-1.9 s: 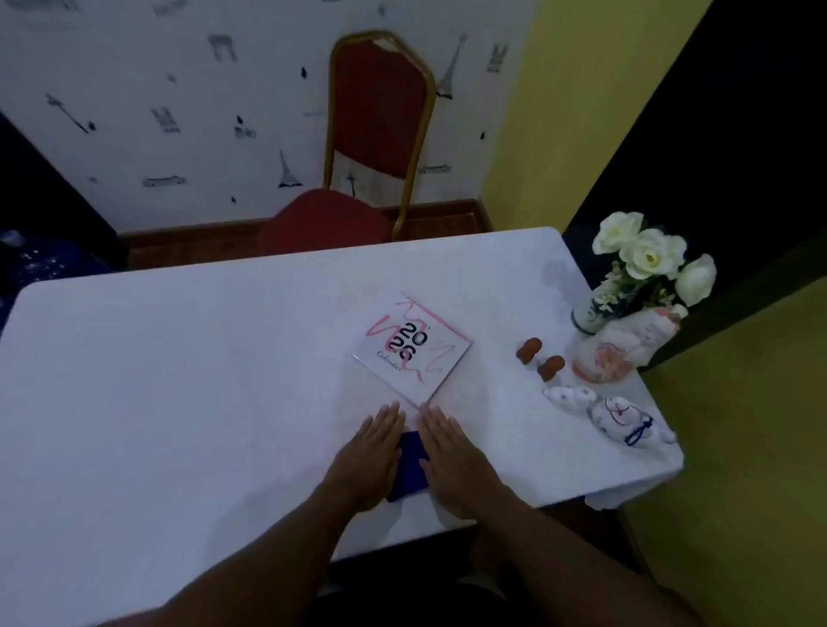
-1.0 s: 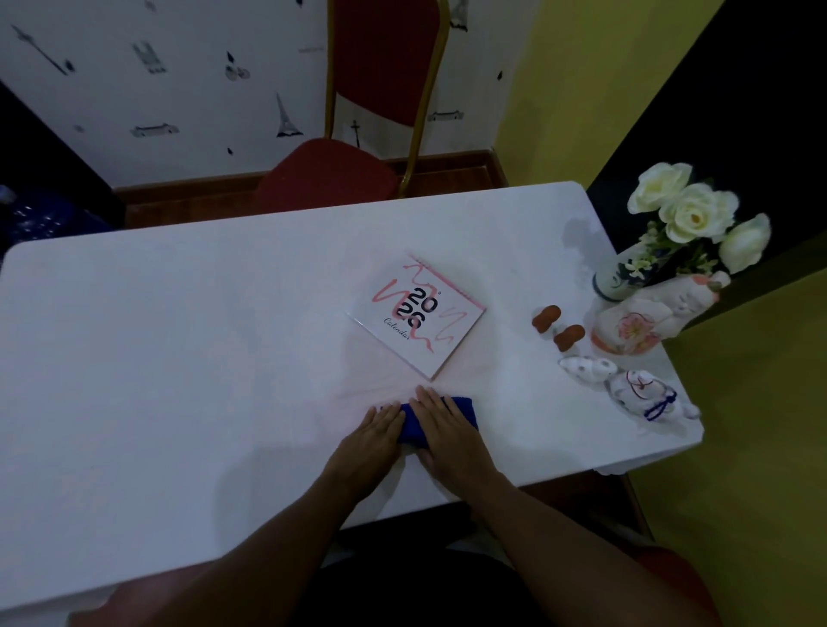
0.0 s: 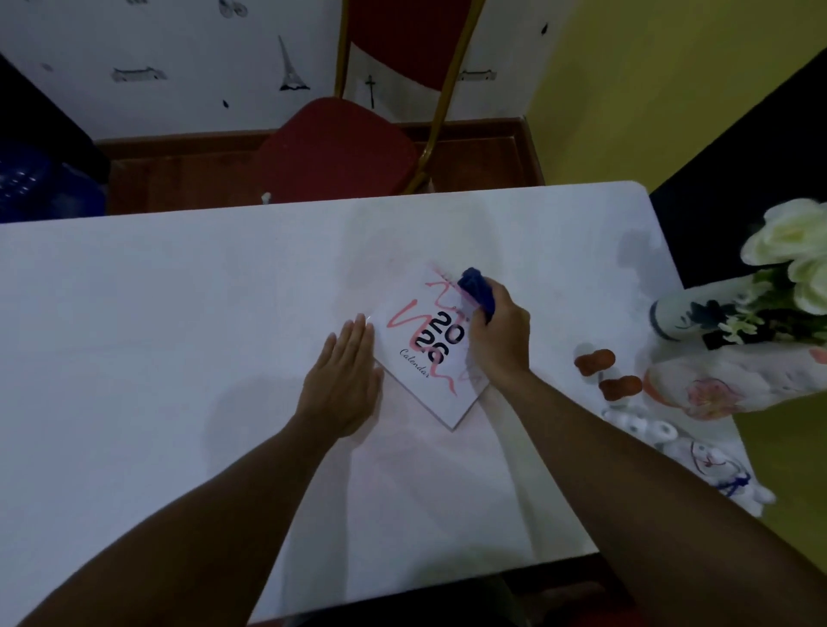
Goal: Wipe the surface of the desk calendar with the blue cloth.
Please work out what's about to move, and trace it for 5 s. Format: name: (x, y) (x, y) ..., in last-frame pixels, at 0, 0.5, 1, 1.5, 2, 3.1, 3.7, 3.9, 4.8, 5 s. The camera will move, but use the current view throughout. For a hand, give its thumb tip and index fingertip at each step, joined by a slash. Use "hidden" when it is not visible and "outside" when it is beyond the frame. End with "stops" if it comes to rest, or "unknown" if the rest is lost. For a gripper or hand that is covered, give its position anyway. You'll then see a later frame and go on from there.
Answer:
folded blue cloth: (479, 293) (456, 313) (422, 337) (424, 323) (453, 322) (478, 348) (447, 379) (486, 365) (471, 378) (442, 372)
right hand: (480, 310)/(479, 280) (428, 326)/(435, 281) (404, 358)/(386, 326) (404, 335)/(387, 305) (427, 327)/(414, 295) (452, 344)/(451, 314) (422, 395)/(408, 358) (463, 374)/(447, 342) (442, 387)/(434, 349) (418, 374)/(403, 338)

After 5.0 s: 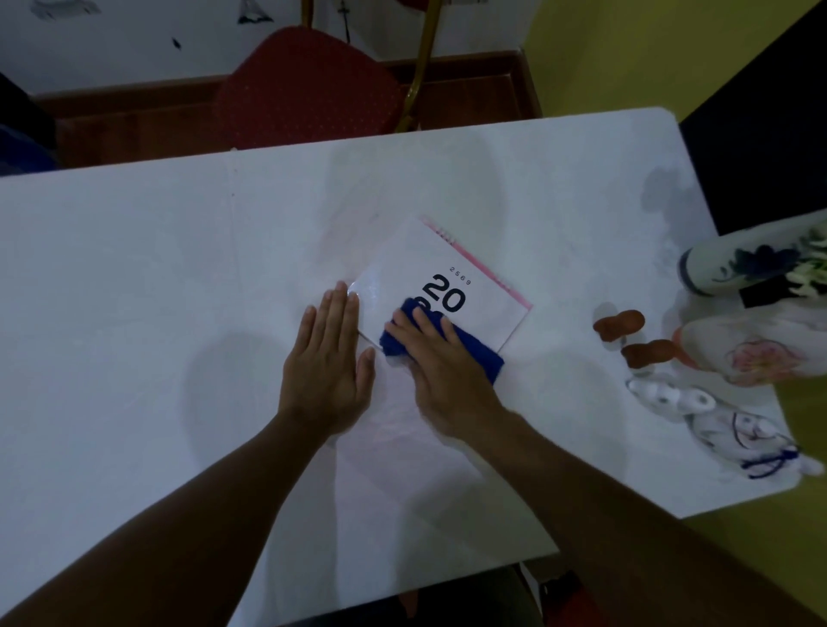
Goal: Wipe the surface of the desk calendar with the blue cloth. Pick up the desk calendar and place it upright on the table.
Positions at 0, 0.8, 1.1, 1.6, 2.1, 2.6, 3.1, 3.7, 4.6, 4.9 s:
folded blue cloth: (442, 346) (443, 301) (425, 309) (459, 287) (418, 338) (409, 389) (444, 451) (440, 485) (448, 485) (448, 485)
left hand: (365, 346)/(345, 295) (366, 347)/(345, 296) (366, 348)/(346, 297) (366, 348)/(345, 296) (364, 346)/(347, 296) (391, 413)/(380, 342) (387, 493)/(403, 456) (399, 515)/(409, 461) (372, 312)/(363, 276) (374, 304)/(386, 303)
right hand: (414, 349)/(394, 308) (422, 308)/(393, 278) (399, 321)/(384, 282) (428, 296)/(413, 258) (393, 349)/(370, 319) (413, 413)/(396, 386) (474, 471)/(437, 421) (451, 510)/(437, 457) (478, 366)/(495, 363) (479, 370)/(497, 341)

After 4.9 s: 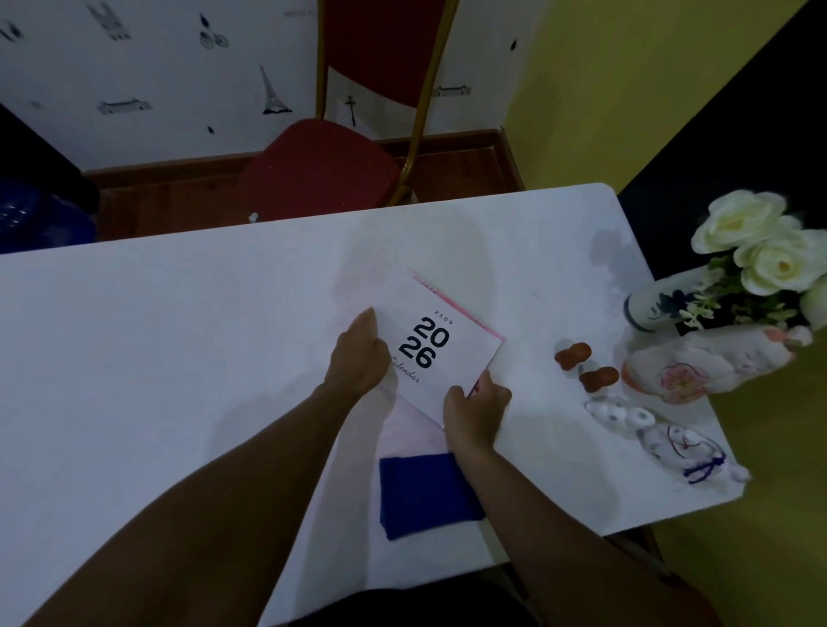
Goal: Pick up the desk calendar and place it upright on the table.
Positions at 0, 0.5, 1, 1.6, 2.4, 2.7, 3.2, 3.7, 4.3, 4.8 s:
white 2026 desk calendar: (430, 348) (421, 349) (417, 316) (415, 340) (419, 351) (419, 351) (419, 351) (419, 357) (419, 359) (449, 329)
left hand: (372, 339)/(382, 339) (361, 348)/(356, 345) (364, 343)/(344, 301) (371, 376)/(353, 332) (342, 390)/(351, 343) (345, 397)/(351, 347) (350, 411)/(351, 359) (360, 416)/(361, 347) (376, 406)/(362, 345) (405, 360)/(394, 304)
right hand: (459, 393)/(474, 369) (466, 382)/(472, 354) (463, 344)/(489, 309) (463, 376)/(472, 337) (492, 377)/(465, 346) (499, 380)/(467, 344) (501, 397)/(475, 346) (500, 396)/(481, 344) (480, 387)/(484, 324) (501, 370)/(503, 311)

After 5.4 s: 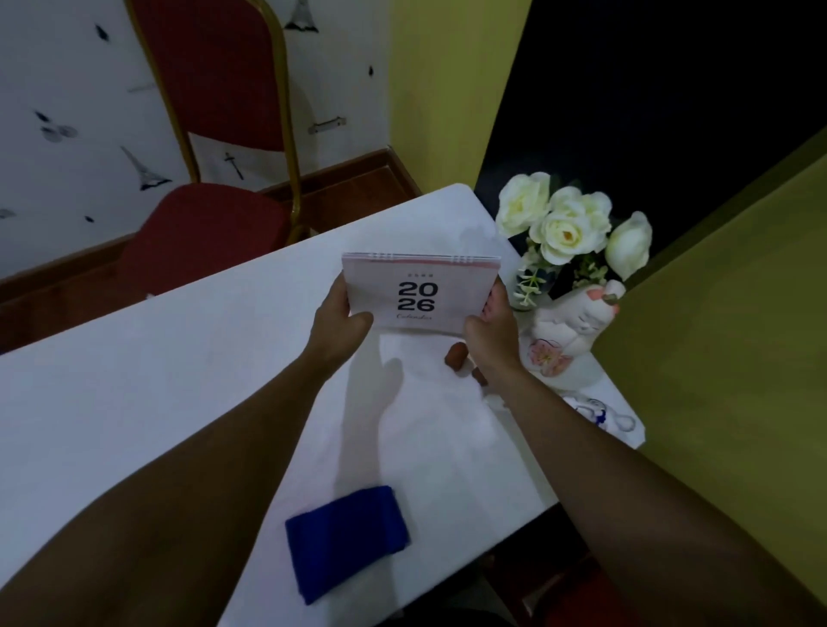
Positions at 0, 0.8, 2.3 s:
white 2026 desk calendar: (419, 295) (427, 295) (449, 302)
left hand: (363, 328)/(363, 273) (368, 325)/(364, 274) (399, 312)/(370, 275)
right hand: (475, 333)/(478, 277) (476, 349)/(489, 294) (495, 361)/(497, 316)

